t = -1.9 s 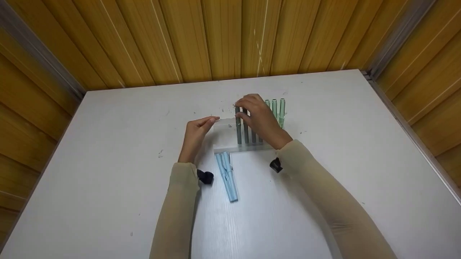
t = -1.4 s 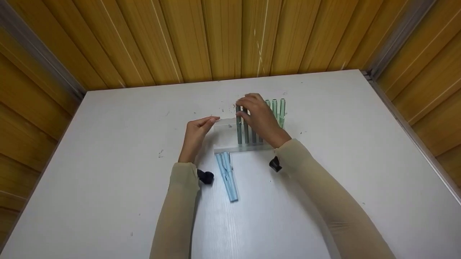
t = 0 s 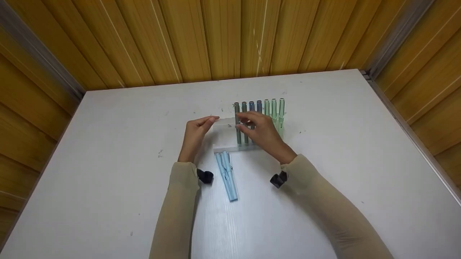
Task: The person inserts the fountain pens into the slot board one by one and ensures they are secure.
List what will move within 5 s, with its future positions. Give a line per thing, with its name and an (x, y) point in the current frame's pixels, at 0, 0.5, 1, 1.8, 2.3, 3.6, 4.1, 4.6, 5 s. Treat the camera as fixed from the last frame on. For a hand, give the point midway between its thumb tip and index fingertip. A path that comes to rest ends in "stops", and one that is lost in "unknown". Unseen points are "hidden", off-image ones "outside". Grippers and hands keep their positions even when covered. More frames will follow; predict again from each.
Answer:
light blue fountain pen: (231, 175) (231, 175) (231, 175) (232, 176) (233, 179) (243, 179) (241, 173) (239, 157) (236, 144)
right hand: (239, 123) (234, 149) (233, 159) (231, 163) (231, 164) (231, 166) (231, 156) (231, 139) (232, 126)

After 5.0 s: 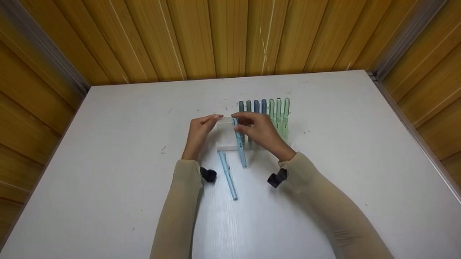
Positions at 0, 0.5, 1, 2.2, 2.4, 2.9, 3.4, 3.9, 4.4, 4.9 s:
light blue fountain pen: (240, 143) (238, 130) (236, 125) (236, 126) (235, 125) stops
right hand: (236, 124) (240, 112) (238, 112) (237, 113) (236, 113) (235, 110) (234, 108) (235, 108) (236, 107) (230, 136)

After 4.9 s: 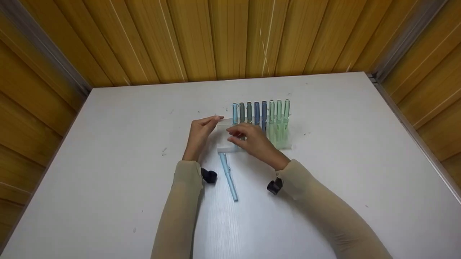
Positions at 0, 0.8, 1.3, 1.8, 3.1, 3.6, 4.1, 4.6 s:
light blue fountain pen: (229, 177) (229, 177) (229, 177) (233, 179) (243, 181) (244, 177) (242, 168) (239, 155)
right hand: (231, 138) (229, 160) (227, 165) (227, 166) (230, 171) (230, 166) (229, 154) (230, 139)

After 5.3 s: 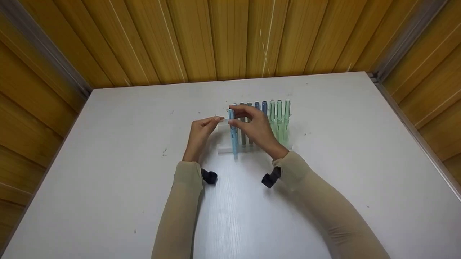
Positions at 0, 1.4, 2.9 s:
light blue fountain pen: (233, 134) (229, 129) (228, 126)

